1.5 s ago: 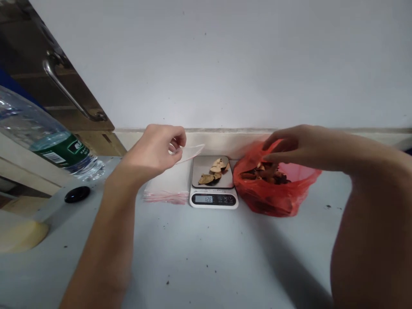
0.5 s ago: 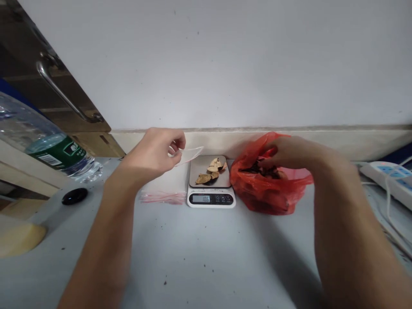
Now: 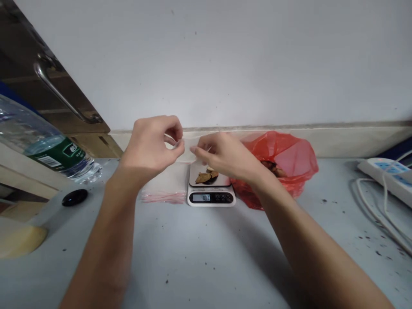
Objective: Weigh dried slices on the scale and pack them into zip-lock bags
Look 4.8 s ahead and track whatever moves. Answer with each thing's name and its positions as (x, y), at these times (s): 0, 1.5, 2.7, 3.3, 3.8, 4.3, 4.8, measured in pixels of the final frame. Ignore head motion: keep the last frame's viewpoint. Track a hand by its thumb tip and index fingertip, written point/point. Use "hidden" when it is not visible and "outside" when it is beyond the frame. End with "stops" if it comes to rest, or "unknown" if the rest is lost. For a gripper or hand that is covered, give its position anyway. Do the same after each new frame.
clear zip-lock bag: (187, 154) (180, 168) (182, 168) (215, 159) (215, 163) (222, 174) (217, 177)
portion of dried slices: (208, 176) (208, 167) (181, 176) (221, 176) (211, 181) (219, 189) (213, 191)
left hand: (185, 140)/(182, 144) (189, 184)/(189, 160) (203, 168)/(204, 146) (201, 146)/(194, 146) (205, 141)/(201, 150) (216, 150)/(213, 162) (212, 148)/(202, 161)
right hand: (194, 151)/(205, 163) (215, 171)/(209, 175) (211, 156)/(201, 153) (218, 145)/(242, 145) (219, 152)/(226, 149) (208, 161)/(230, 162) (204, 162)/(230, 163)

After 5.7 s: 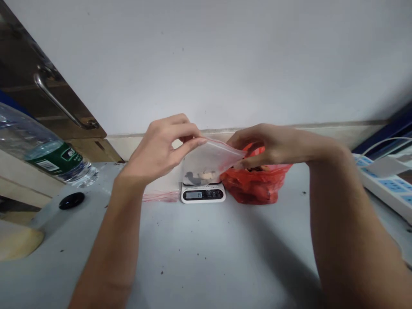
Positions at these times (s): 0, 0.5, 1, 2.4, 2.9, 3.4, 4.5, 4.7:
clear zip-lock bag: (209, 162) outside (296, 187) stops
portion of dried slices: (202, 177) (304, 115) hidden hidden hidden hidden hidden hidden
portion of dried slices: hidden hidden hidden hidden hidden (254, 161) (201, 168) (202, 172)
left hand: (209, 138)/(202, 150) (268, 157)/(278, 161) (250, 188)/(251, 188) (233, 164)/(233, 174) (226, 162)/(228, 172) (221, 165)/(227, 174) (174, 176)/(179, 166) (180, 169)/(182, 162)
right hand: (231, 168)/(232, 163) (338, 116)/(316, 110) (284, 186)/(276, 156) (255, 178)/(246, 173) (264, 171)/(253, 170) (251, 173)/(246, 171) (202, 168)/(193, 167) (216, 161)/(202, 161)

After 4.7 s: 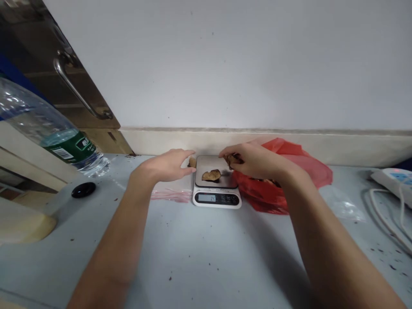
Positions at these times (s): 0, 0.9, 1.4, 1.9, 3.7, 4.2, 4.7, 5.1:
small tan dried slice: (192, 161) (190, 150) (193, 150) (201, 153) (212, 165) stops
small brown dried slice: hidden hidden hidden hidden hidden (267, 138) (229, 157) hidden
left hand: (194, 168)/(195, 160) (191, 156)/(194, 143) (193, 157)/(198, 142) (200, 162)/(206, 144) (177, 179)/(188, 176) (204, 162)/(204, 163) (180, 185)/(179, 175) (164, 169)/(168, 172)
right hand: (235, 163)/(217, 161) (252, 172)/(252, 170) (257, 165)/(257, 155) (247, 162)/(236, 156) (272, 169)/(276, 174) (264, 147)/(264, 149) (233, 161)/(221, 162) (224, 150)/(213, 151)

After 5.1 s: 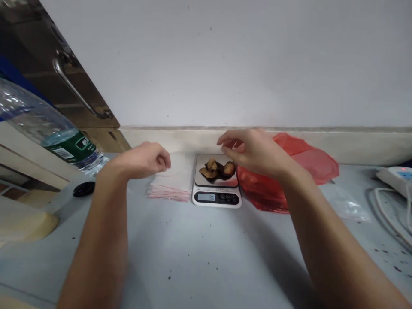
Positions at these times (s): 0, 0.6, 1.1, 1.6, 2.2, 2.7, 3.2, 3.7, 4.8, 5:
clear zip-lock bag: (171, 174) (195, 162) (186, 162) (184, 166) (184, 168) (184, 168) (183, 167) (178, 169) stops
left hand: (163, 169)/(167, 172) (211, 185)/(215, 126) (187, 180)/(190, 149) (184, 183)/(186, 158) (187, 184)/(188, 159) (186, 183)/(185, 154) (184, 183)/(181, 153) (181, 180)/(179, 154) (184, 184)/(181, 161) (183, 184)/(180, 158)
right hand: (223, 149)/(213, 150) (197, 158)/(213, 164) (216, 152)/(211, 149) (209, 166)/(207, 154) (208, 165)/(206, 159) (208, 160)/(207, 156) (215, 176)/(207, 181) (217, 165)/(212, 167) (218, 176)/(215, 182) (209, 179)/(209, 177)

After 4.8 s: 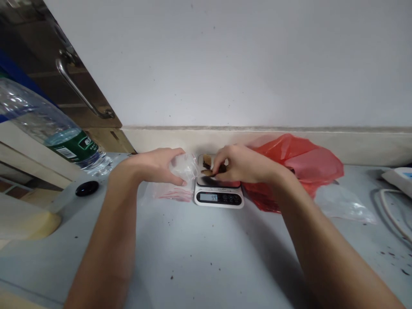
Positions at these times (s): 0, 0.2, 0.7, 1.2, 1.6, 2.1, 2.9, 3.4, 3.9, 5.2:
clear zip-lock bag: (182, 170) (181, 170) (183, 172) (188, 171) (172, 170) (179, 167) (226, 168) (237, 158) (230, 174) (251, 167)
portion of dried slices: (214, 170) (213, 170) (210, 167) (211, 160) (165, 173) (169, 182) (222, 183) (229, 186) (226, 189) (247, 185)
left hand: (186, 184)/(183, 161) (185, 184)/(182, 158) (185, 187)/(185, 162) (202, 188)/(196, 161) (187, 175)/(182, 156) (200, 175)/(194, 152) (232, 158)/(226, 131) (241, 146)/(219, 147) (236, 145)/(232, 156) (293, 125)/(279, 137)
right hand: (220, 176)/(217, 182) (211, 179)/(211, 176) (214, 180)/(214, 177) (212, 169)/(204, 171) (206, 154)/(200, 147) (202, 156)/(198, 148) (240, 159)/(268, 161) (256, 137)/(294, 141) (232, 160)/(252, 161) (249, 175)/(248, 169)

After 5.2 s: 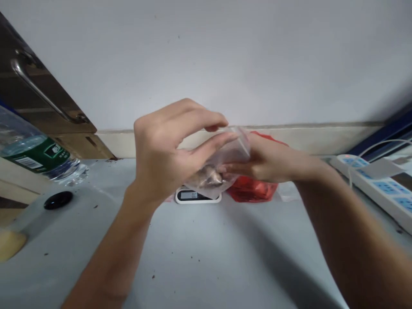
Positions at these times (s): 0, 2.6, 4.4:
clear zip-lock bag: (218, 163) (300, 186) (300, 186)
portion of dried slices: hidden (260, 165) (196, 168)
left hand: (237, 125)/(229, 136) (209, 164)/(209, 168) (142, 168)/(145, 172)
right hand: (215, 170)/(214, 165) (254, 170)/(244, 163) unknown

